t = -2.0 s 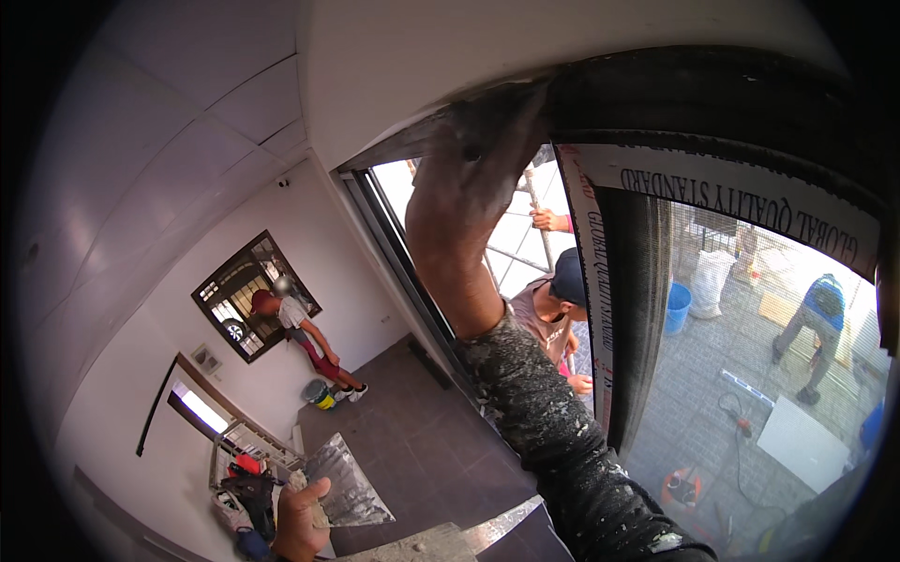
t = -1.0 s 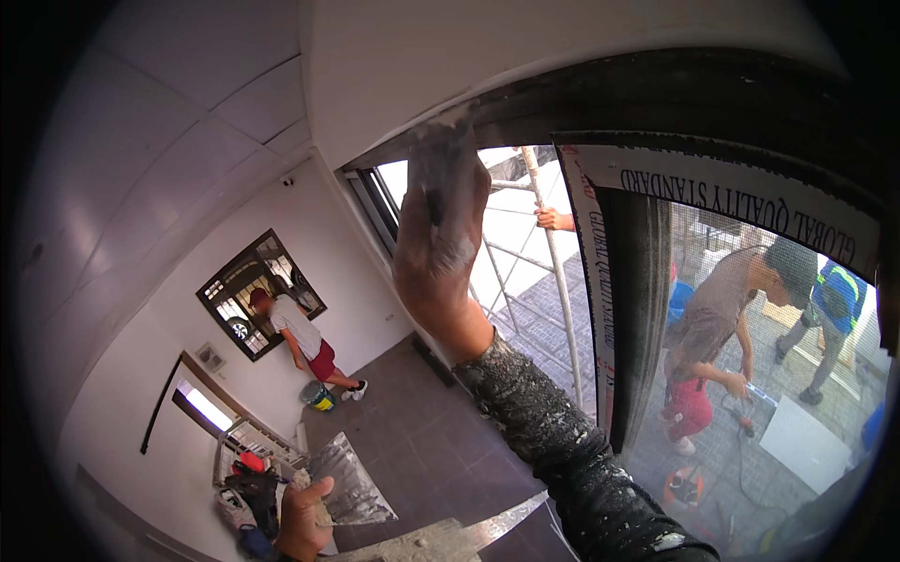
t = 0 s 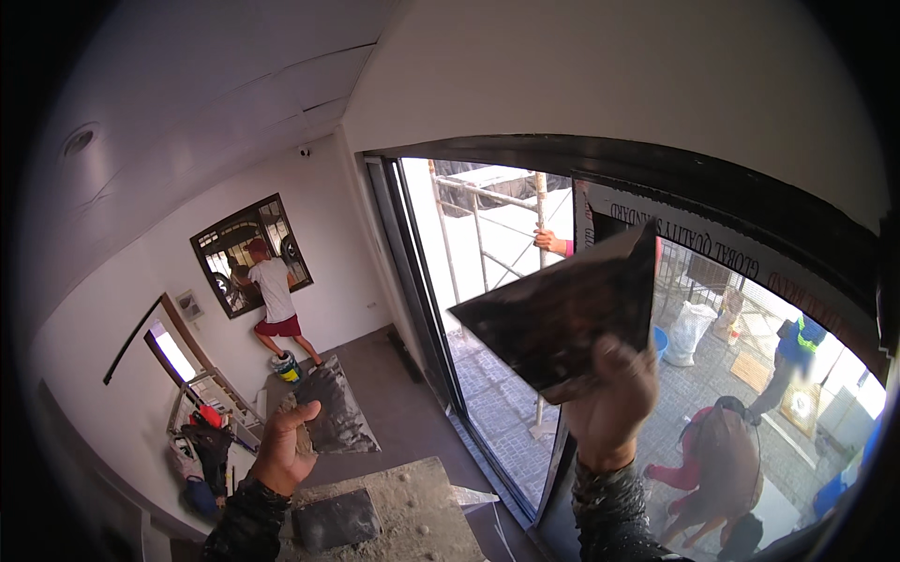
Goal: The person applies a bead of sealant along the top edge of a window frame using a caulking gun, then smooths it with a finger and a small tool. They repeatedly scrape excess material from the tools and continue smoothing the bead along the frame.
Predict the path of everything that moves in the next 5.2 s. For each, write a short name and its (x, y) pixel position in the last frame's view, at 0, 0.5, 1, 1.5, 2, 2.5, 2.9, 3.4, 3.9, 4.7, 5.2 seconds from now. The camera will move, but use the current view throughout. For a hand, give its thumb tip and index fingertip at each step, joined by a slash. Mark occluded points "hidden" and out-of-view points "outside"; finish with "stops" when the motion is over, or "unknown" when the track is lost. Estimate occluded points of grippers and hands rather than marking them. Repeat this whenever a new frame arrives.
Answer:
flat metal scraper blade: (570, 316) (384, 384) (379, 400) (428, 420) (372, 426) (380, 420) (353, 376) (316, 398) (389, 397) (406, 471) (446, 138)
flat metal scraper blade with putty: (330, 412) (298, 422) (292, 417) (294, 431) (291, 446) (271, 457) (264, 478) (238, 460) (207, 414) (293, 412) (308, 439)
left hand: (317, 406)/(320, 386) (272, 415)/(286, 413) (267, 408)/(278, 408) (264, 421)/(279, 414) (278, 435)/(292, 418) (255, 443)/(269, 418) (236, 455)/(255, 436) (233, 482)/(235, 434) (190, 421)/(195, 381) (278, 437)/(291, 420) (300, 454)/(302, 435)
right hand: (609, 346)/(604, 273) (404, 427)/(361, 405) (390, 448)/(363, 415) (434, 451)/(421, 429) (410, 467)/(367, 447) (420, 453)/(372, 440) (369, 403)/(370, 368) (305, 392)/(320, 358) (411, 376)/(399, 350) (445, 438)/(399, 405) (485, 137)/(473, 132)

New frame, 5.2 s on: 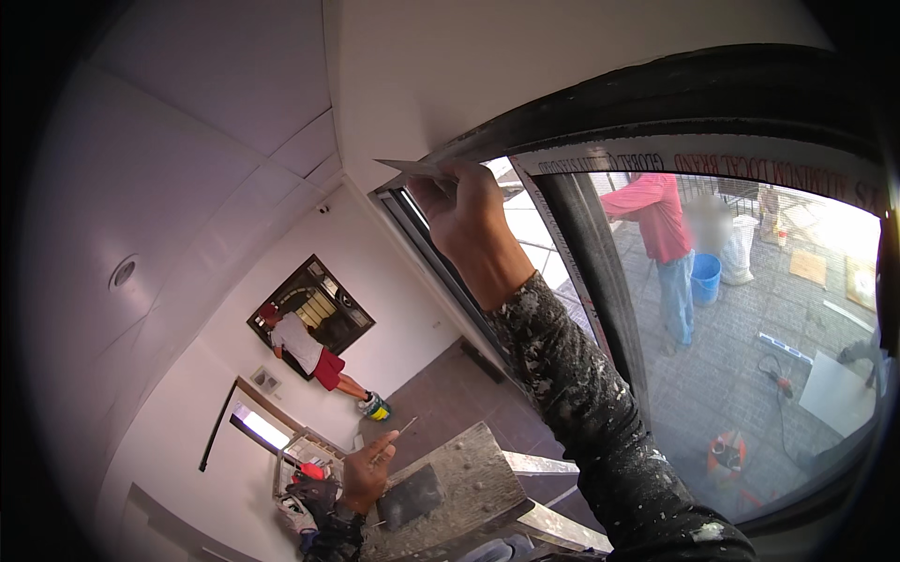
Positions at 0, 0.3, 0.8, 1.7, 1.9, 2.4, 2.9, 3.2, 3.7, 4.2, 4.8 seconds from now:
flat metal scraper blade: (419, 170) (399, 230) (433, 180) (453, 224) (439, 180) (364, 393) (498, 425) (505, 453) (552, 362) outside (615, 480)
flat metal scraper blade with putty: (398, 434) (396, 435) (396, 438) (383, 445) (376, 451) (386, 448) (342, 455) (348, 459) (359, 466) (359, 473) (340, 454)
left hand: (394, 448)/(392, 433) (393, 447)/(392, 434) (394, 448)/(393, 432) (368, 455)/(365, 431) (367, 462)/(366, 443) (356, 438)/(376, 420) (328, 457)/(341, 452) (348, 466)/(366, 458) (328, 465)/(347, 459) (335, 469)/(359, 465) (326, 453)/(342, 445)
right hand: (443, 159)/(437, 157) (408, 243)/(408, 223) (468, 164)/(452, 160) (482, 204)/(455, 200) (469, 163)/(450, 157) (427, 441)/(370, 405) (519, 466)/(477, 449) (511, 496)/(481, 474) (597, 430)/(498, 405) unknown

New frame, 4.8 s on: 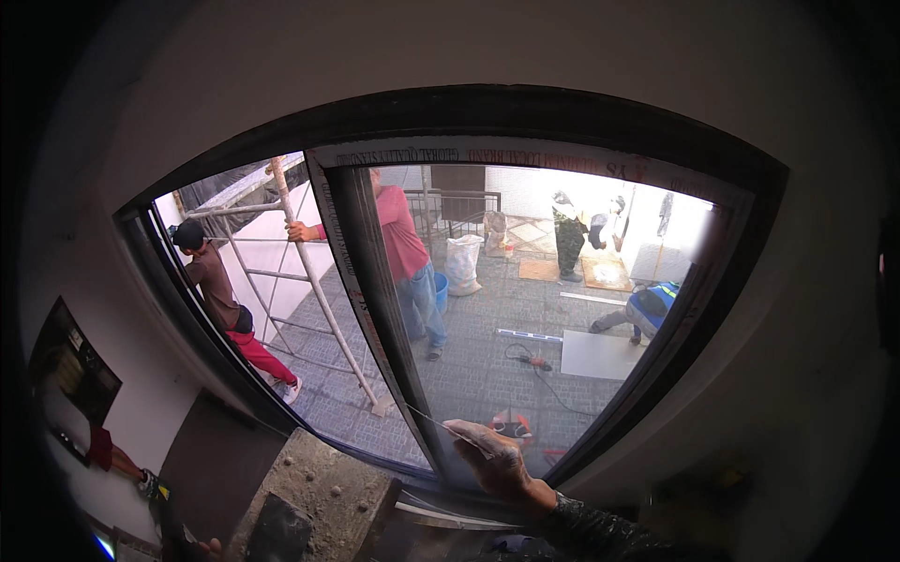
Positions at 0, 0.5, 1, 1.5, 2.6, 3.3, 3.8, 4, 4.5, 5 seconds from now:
flat metal scraper blade: (453, 431) (361, 379) (241, 398) (265, 419) (245, 426) (266, 454) (265, 423) (266, 419) (220, 397) outside
flat metal scraper blade with putty: (172, 527) (200, 536) hidden hidden outside outside outside outside hidden hidden
right hand: (455, 446)/(449, 426) (363, 395)/(348, 364) (258, 410)/(227, 382) (300, 424)/(288, 430) (271, 447)/(264, 426) (290, 462)/(256, 441) (292, 435)/(285, 421) (280, 427)/(314, 435) (238, 415)/(254, 424) outside

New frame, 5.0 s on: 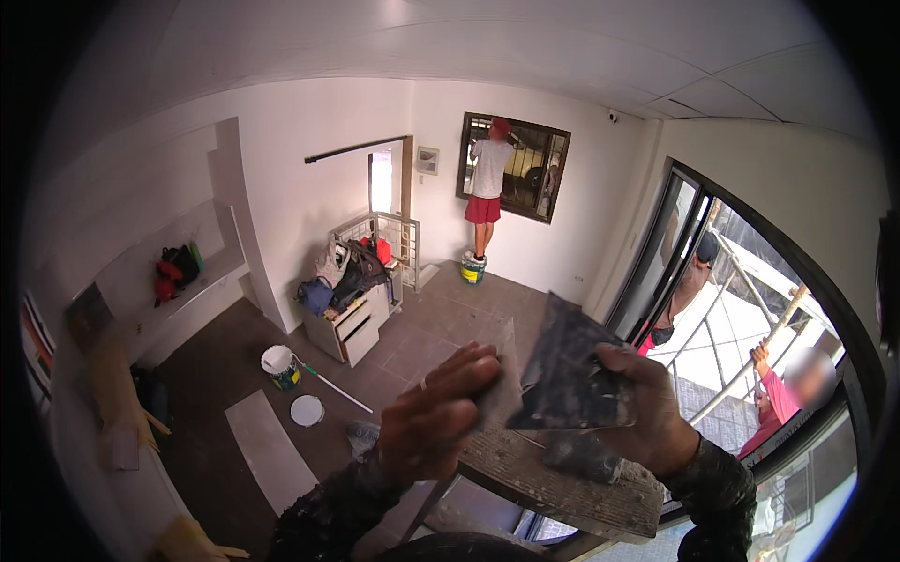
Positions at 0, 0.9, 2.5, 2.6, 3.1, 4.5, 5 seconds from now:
flat metal scraper blade: (574, 372) (463, 430) (610, 339) (590, 339) (573, 338) (589, 306) (420, 375)
flat metal scraper blade with putty: (495, 379) (406, 383) (442, 395) (440, 377) (471, 333) (414, 334) (412, 433)
left hand: (473, 439)/(478, 397) (368, 393)/(415, 376) (406, 367)/(434, 352) (399, 374)/(424, 356) (465, 368)/(467, 318) (377, 333)/(409, 313) (357, 429)/(385, 399)
right hand: (605, 350)/(576, 348) (519, 471)/(470, 477) (655, 335)/(634, 309) (628, 329)/(603, 318) (595, 338)/(568, 331) (605, 324)/(576, 320) (631, 435)/(635, 372)

